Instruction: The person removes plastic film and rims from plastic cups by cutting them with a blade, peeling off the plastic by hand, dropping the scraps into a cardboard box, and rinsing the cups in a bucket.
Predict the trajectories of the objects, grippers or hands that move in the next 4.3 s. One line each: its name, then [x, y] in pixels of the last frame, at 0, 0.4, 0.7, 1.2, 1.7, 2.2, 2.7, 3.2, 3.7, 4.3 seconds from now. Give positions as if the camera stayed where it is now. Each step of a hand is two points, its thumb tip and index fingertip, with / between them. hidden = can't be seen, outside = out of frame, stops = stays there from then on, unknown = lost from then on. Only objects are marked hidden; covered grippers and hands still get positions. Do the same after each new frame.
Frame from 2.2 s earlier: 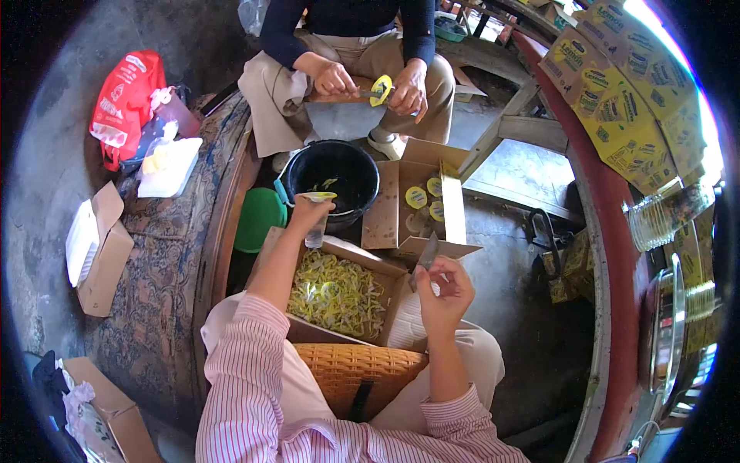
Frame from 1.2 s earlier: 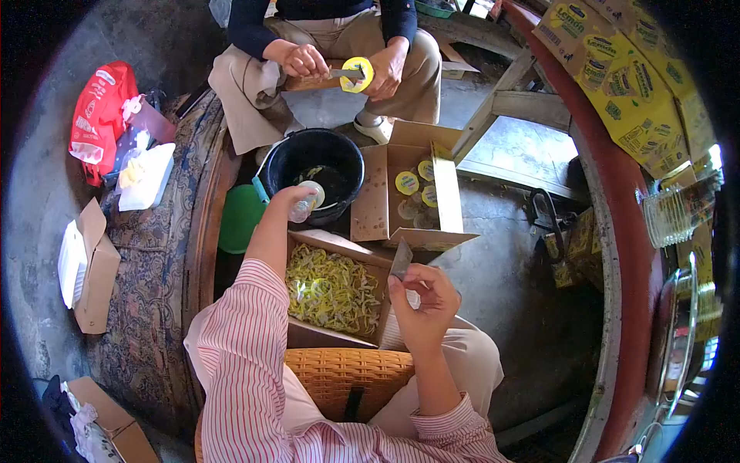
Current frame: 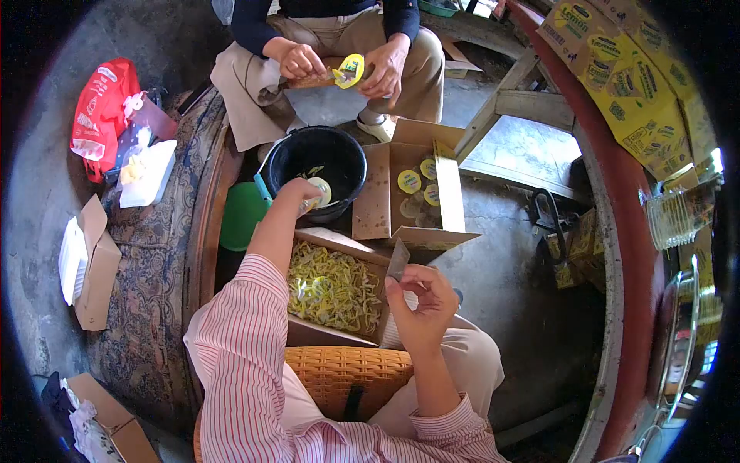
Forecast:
clear plastic cup with yellow rim: [313, 196] [314, 193] [312, 186] [308, 190] [307, 192] [308, 174] [306, 220] [311, 298] [303, 292] [306, 304]
small metal blade: [398, 262] [397, 262] [399, 262] [398, 260] [399, 260] [406, 265] [410, 269] [391, 307] [309, 298] [311, 314]
left hand: [322, 193]/[309, 194] [312, 192]/[306, 182] [311, 193]/[303, 185] [306, 191]/[299, 180] [303, 200]/[300, 188] [314, 179]/[295, 166] [321, 240]/[294, 199] [327, 324]/[287, 271] [299, 324]/[280, 271] [318, 333]/[285, 276]
right hand: [389, 282]/[401, 273] [389, 281]/[401, 272] [390, 281]/[402, 272] [389, 283]/[400, 273] [389, 282]/[401, 274] [401, 281]/[412, 275] [399, 292]/[414, 285] [391, 309]/[397, 309] [351, 298]/[332, 295] [349, 319]/[334, 311]

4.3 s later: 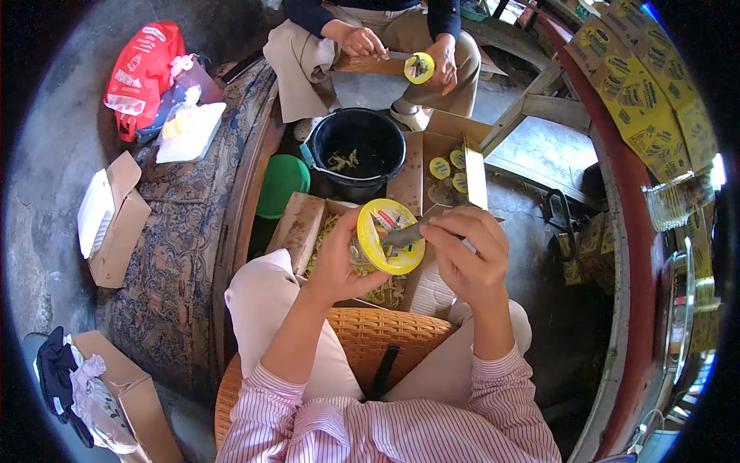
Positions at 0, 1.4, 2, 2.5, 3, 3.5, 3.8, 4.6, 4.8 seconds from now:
clear plastic cup with yellow rim: [385, 238] [390, 237] [385, 238] [383, 237] [386, 253] [389, 232] [390, 233] [395, 245] [397, 250]
left hand: [390, 268]/[371, 210] [393, 271]/[386, 212] [400, 276]/[390, 221] [396, 272]/[388, 217] [396, 281]/[391, 223] [391, 266]/[380, 206] [396, 263]/[383, 208] [400, 278]/[395, 221] [400, 290]/[402, 236]
right hand: [435, 242]/[430, 228] [432, 235]/[429, 220] [426, 232]/[423, 217] [427, 216]/[430, 196] [420, 221]/[429, 203] [431, 212]/[439, 196] [427, 215]/[430, 196] [425, 223]/[435, 198] [422, 226]/[434, 203]

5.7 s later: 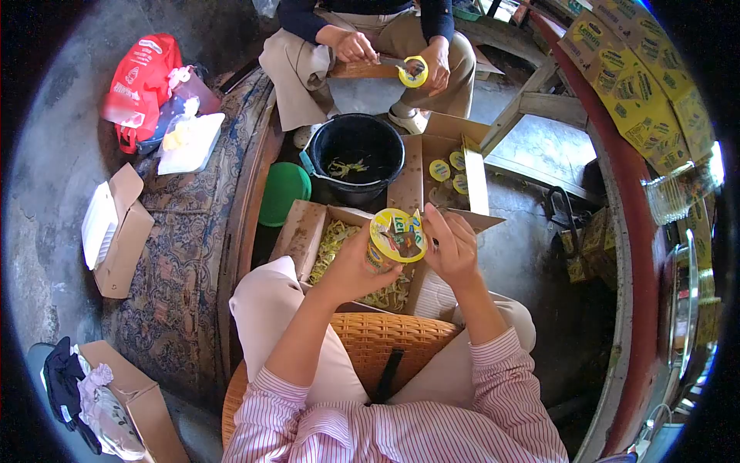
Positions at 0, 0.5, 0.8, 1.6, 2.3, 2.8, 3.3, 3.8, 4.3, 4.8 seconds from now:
clear plastic cup with yellow rim: [393, 241] [390, 254] [388, 247] [391, 276] [392, 249] [388, 252] [383, 250] [388, 257] [390, 257] [391, 262]
left hand: [399, 270]/[390, 227] [393, 291]/[401, 259] [394, 283]/[395, 241] [389, 316]/[408, 283] [388, 276]/[384, 223] [393, 282]/[394, 233] [383, 276]/[385, 229] [389, 291]/[396, 239] [392, 293]/[401, 241] [389, 296]/[398, 252]
right hand: [427, 224]/[428, 203] [415, 239]/[422, 214] [430, 225]/[433, 202] [417, 242]/[420, 217] [430, 232]/[427, 201] [430, 235]/[429, 206] [425, 235]/[421, 203] [417, 240]/[418, 215] [423, 238]/[421, 211] [424, 237]/[421, 210]

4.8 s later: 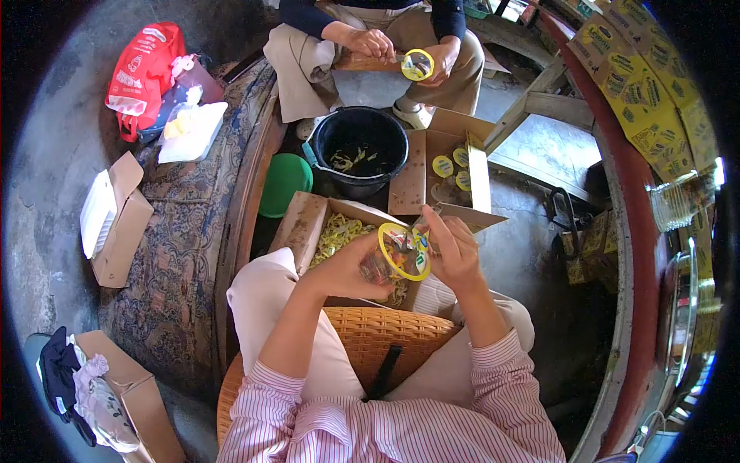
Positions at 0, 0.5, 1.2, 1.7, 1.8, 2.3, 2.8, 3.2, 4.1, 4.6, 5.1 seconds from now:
clear plastic cup with yellow rim: [393, 257] [394, 244] [399, 249] [402, 258] [401, 258] [388, 245] [394, 253] [393, 255] [379, 232] [381, 239] [397, 259]
small metal blade: [417, 229] [424, 226] [419, 227] [413, 235] [412, 235] [417, 227] [416, 229] [412, 232] [436, 222] [448, 214] hidden
left hand: [390, 292]/[401, 247] [391, 274]/[394, 221] [404, 282]/[405, 231] [401, 295]/[411, 232] [399, 296]/[409, 232] [389, 284]/[397, 223] [396, 286]/[404, 231] [394, 296]/[402, 237] [385, 254]/[378, 211] [382, 262]/[380, 220] [392, 280]/[398, 239]
right hand: [428, 233]/[426, 205] [437, 228]/[435, 200] [425, 232]/[430, 206] [426, 238]/[427, 215] [427, 238]/[426, 218] [437, 231]/[429, 209] [421, 238]/[427, 209] [418, 236]/[421, 216] [442, 233]/[449, 222] [451, 231]/[454, 227] [415, 246]/[419, 235]

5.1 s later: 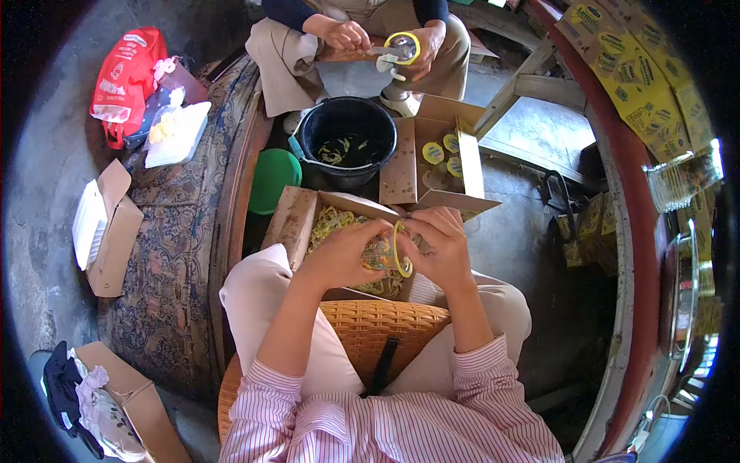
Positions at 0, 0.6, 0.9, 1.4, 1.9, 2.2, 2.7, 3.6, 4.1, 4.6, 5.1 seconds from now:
clear plastic cup with yellow rim: [387, 250] [384, 250] [381, 251] [374, 254] [379, 241] [378, 240] [372, 235] [366, 237] [371, 247] stops
small metal blade: hidden hidden hidden hidden [420, 206] [431, 210] [397, 223] [392, 227] [390, 230] stops
left hand: [384, 272]/[387, 230] [384, 279]/[385, 242] [379, 279]/[386, 247] [372, 284]/[385, 252] [382, 283]/[388, 233] [381, 272]/[387, 235] [379, 267]/[378, 223] [379, 272]/[378, 227] [383, 288]/[382, 230] [380, 285]/[381, 227] [383, 285]/[388, 249]
right hand: [405, 236]/[408, 224] [404, 233]/[403, 228] [404, 239]/[401, 230] [403, 239]/[402, 233] [423, 232]/[423, 220] [439, 218]/[440, 206] [419, 229]/[414, 208] [416, 235]/[411, 216] [412, 237]/[407, 216] stops

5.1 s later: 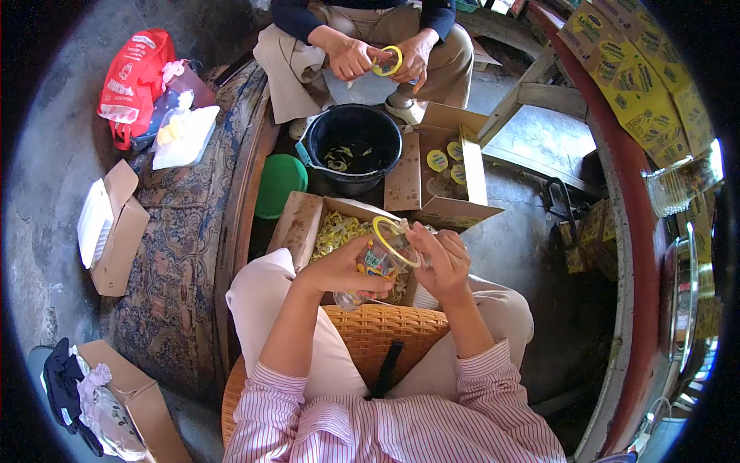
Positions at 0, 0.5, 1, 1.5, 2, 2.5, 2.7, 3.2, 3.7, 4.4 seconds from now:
clear plastic cup with yellow rim: [379, 256] [378, 259] [380, 259] [379, 260] [383, 251] [389, 255] [394, 256] [394, 252] [391, 234] [390, 233]
small metal blade: [400, 240] [400, 241] [400, 241] [400, 241] [428, 220] [424, 216] [418, 220] [416, 215] [452, 198] [414, 226]
left hand: [391, 288]/[395, 253] [388, 289]/[395, 258] [387, 290]/[396, 257] [385, 294]/[397, 260] [383, 294]/[400, 243] [377, 294]/[400, 239] [383, 286]/[403, 245] [388, 281]/[401, 236] [396, 269]/[390, 205] [396, 256]/[386, 209]
right hand: [416, 241]/[417, 222] [421, 245]/[419, 225] [418, 244]/[416, 225] [417, 241]/[421, 221] [436, 232]/[453, 210] [425, 241]/[421, 230] [417, 243]/[420, 235] [415, 235]/[419, 232] [449, 219]/[450, 218] [437, 237]/[435, 229]

